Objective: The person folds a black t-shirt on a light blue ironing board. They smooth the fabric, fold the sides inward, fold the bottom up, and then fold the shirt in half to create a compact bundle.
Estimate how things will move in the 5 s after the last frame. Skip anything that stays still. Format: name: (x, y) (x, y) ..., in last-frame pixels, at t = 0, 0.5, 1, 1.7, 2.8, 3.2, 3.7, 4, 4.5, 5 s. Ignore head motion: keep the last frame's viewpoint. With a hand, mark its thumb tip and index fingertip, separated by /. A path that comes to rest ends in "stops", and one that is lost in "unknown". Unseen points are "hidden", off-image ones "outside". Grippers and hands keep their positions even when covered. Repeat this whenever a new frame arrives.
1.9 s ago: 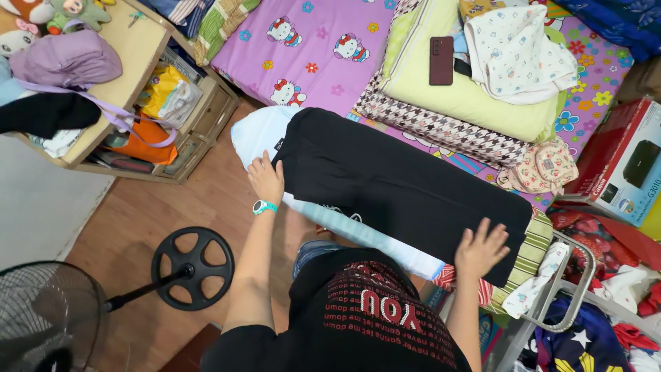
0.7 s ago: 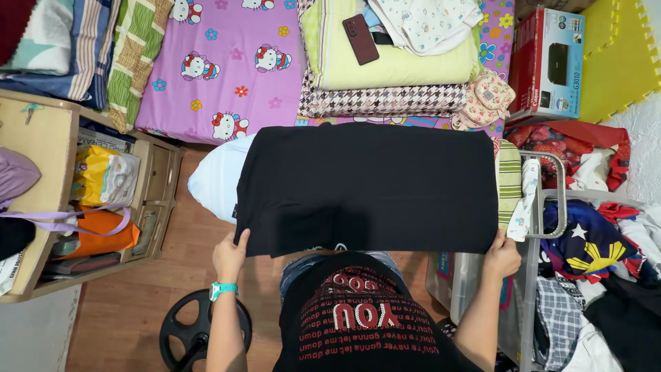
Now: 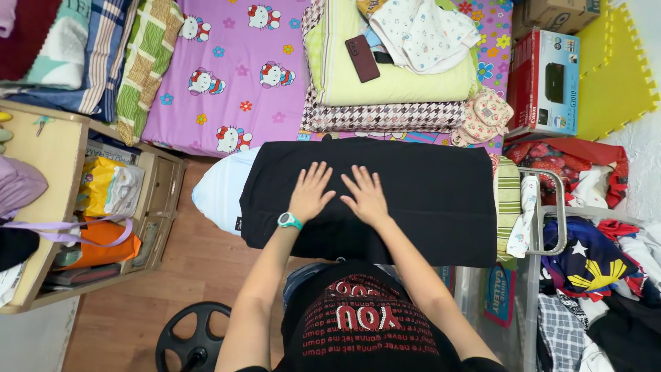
black t-shirt: (369, 200) (370, 196) (374, 191) (397, 181) (425, 185) (455, 183) (455, 183) (439, 194) (392, 197) (374, 209)
left hand: (333, 192)/(330, 168) (262, 158)/(248, 151) (251, 146)/(246, 154) (260, 141)/(254, 146) (429, 182)/(422, 157) (433, 178)/(426, 153) (392, 171)/(378, 148) (323, 175)/(299, 161) (263, 157)/(242, 148) (279, 149)/(270, 152)
right hand: (342, 198)/(344, 175) (459, 155)/(474, 147) (492, 137)/(494, 142) (493, 161)/(500, 167) (470, 142)/(473, 144) (467, 141)/(477, 127) (466, 163)/(473, 141) (471, 160)/(478, 141) (473, 142)/(486, 143) (472, 151)/(483, 145)

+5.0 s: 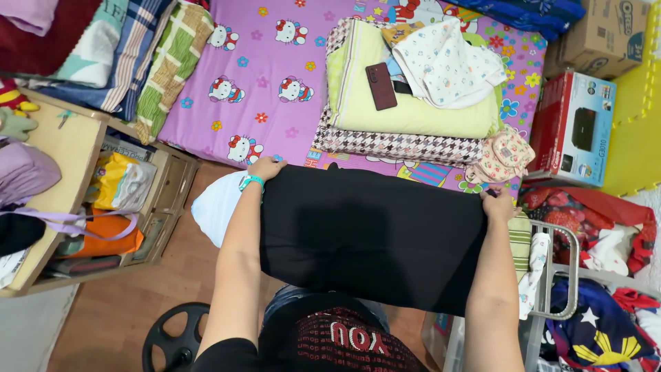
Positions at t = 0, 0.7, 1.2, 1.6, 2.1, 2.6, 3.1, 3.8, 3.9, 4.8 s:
black t-shirt: (370, 238) (375, 210) (371, 231) (373, 238) (377, 237) (376, 241) (361, 244) (364, 241) (367, 242) (371, 242)
left hand: (285, 161)/(276, 162) (278, 126)/(277, 131) (263, 204)/(258, 202) (259, 236)/(254, 233) (250, 220)/(243, 214) (253, 179)/(247, 184) (366, 240)/(367, 218) (400, 259)/(409, 231) (417, 265)/(430, 237) (471, 270)/(476, 235)
right hand: (479, 188)/(490, 183) (506, 179)/(518, 172) (495, 250)/(501, 246) (504, 267)/(509, 263) (516, 265)/(512, 253) (447, 228)/(460, 212) (364, 238)/(373, 218) (497, 223)/(507, 222) (504, 222)/(515, 224) (505, 216)/(515, 214)

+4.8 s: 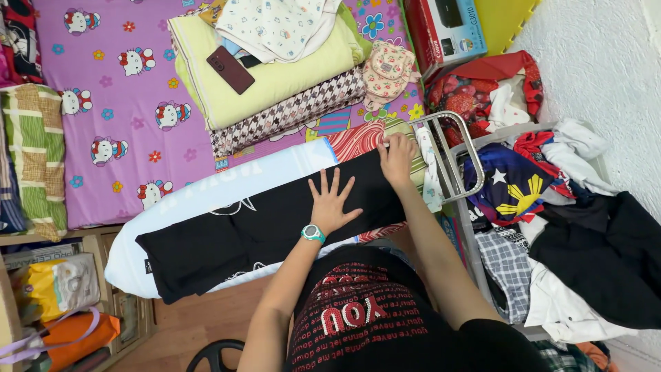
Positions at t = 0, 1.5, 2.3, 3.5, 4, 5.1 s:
black t-shirt: (274, 227) (267, 225) (267, 225) (267, 225) (267, 225) (255, 232)
left hand: (362, 212)/(353, 177) (313, 226)/(299, 203) (160, 270)/(143, 271) (179, 251)/(160, 235) (179, 250)/(159, 234) (292, 235)/(286, 209)
right hand: (379, 146)/(386, 140) (341, 208)/(338, 190) (221, 244)/(211, 226) (288, 201)/(299, 184) (337, 170)/(346, 153) (375, 207)/(385, 208)

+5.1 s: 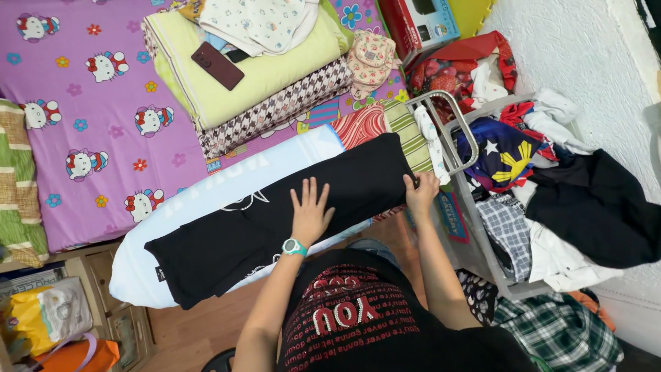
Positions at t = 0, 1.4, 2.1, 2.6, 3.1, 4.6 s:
black t-shirt: (284, 220) (261, 216) (254, 229) (253, 231) (256, 231) (255, 243)
left hand: (333, 209)/(325, 184) (316, 199)/(326, 203) (285, 243)/(274, 243) (300, 201)/(290, 190) (289, 193)/(273, 179) (293, 212)/(282, 193)
right hand: (406, 175)/(415, 174) (399, 157)/(395, 162) (326, 193)/(322, 162) (322, 164)/(317, 158) (321, 161)/(328, 160) (328, 192)/(334, 170)

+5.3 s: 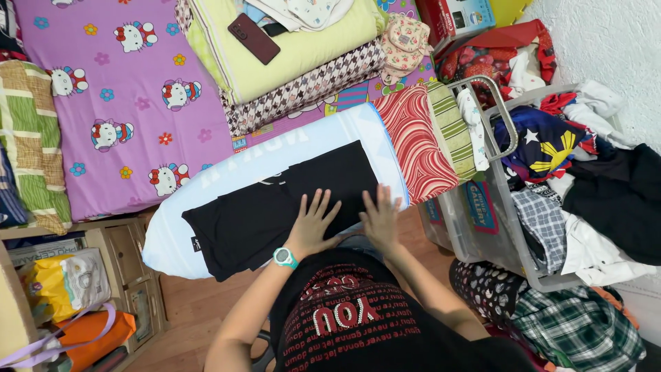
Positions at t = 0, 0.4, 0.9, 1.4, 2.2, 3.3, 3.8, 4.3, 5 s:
black t-shirt: (283, 209) (283, 209) (283, 209) (285, 204) (242, 226) (277, 204) stops
left hand: (337, 238)/(337, 202) (338, 242)/(330, 206) (230, 211)/(206, 198) (183, 197)/(183, 204) (239, 227)/(237, 215) (260, 235)/(237, 219) (281, 207)/(261, 186) (248, 197)/(226, 183) (271, 245)/(256, 230)
right hand: (361, 213)/(366, 191) (359, 206)/(359, 183) (369, 181)/(375, 160) (363, 177)/(374, 170) (280, 212)/(271, 205) (323, 189)/(329, 161) (275, 215)/(267, 187) (299, 156)/(299, 135) (301, 152)/(300, 130)

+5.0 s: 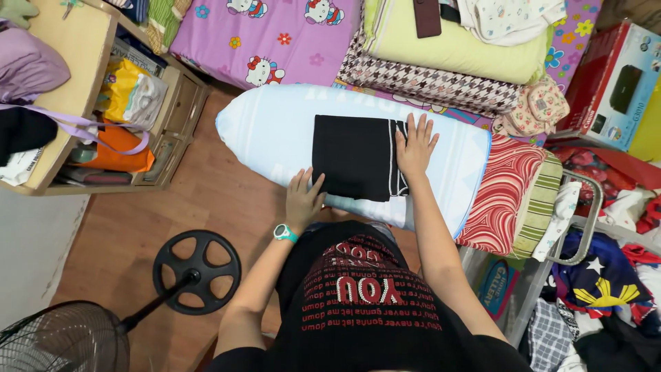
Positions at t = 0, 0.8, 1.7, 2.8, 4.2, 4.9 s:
black t-shirt: (359, 158) (355, 154) (354, 160) (354, 160) (353, 138) (350, 146)
left hand: (324, 194)/(322, 173) (312, 192)/(317, 181) (315, 180)/(318, 173) (326, 210)/(327, 161) (324, 164)/(318, 151) (353, 177)/(347, 146)
right hand: (399, 133)/(411, 114) (341, 190)/(329, 172) (398, 188)/(386, 176) (388, 158)/(394, 136) (346, 195)/(342, 184) (363, 143)/(367, 119)

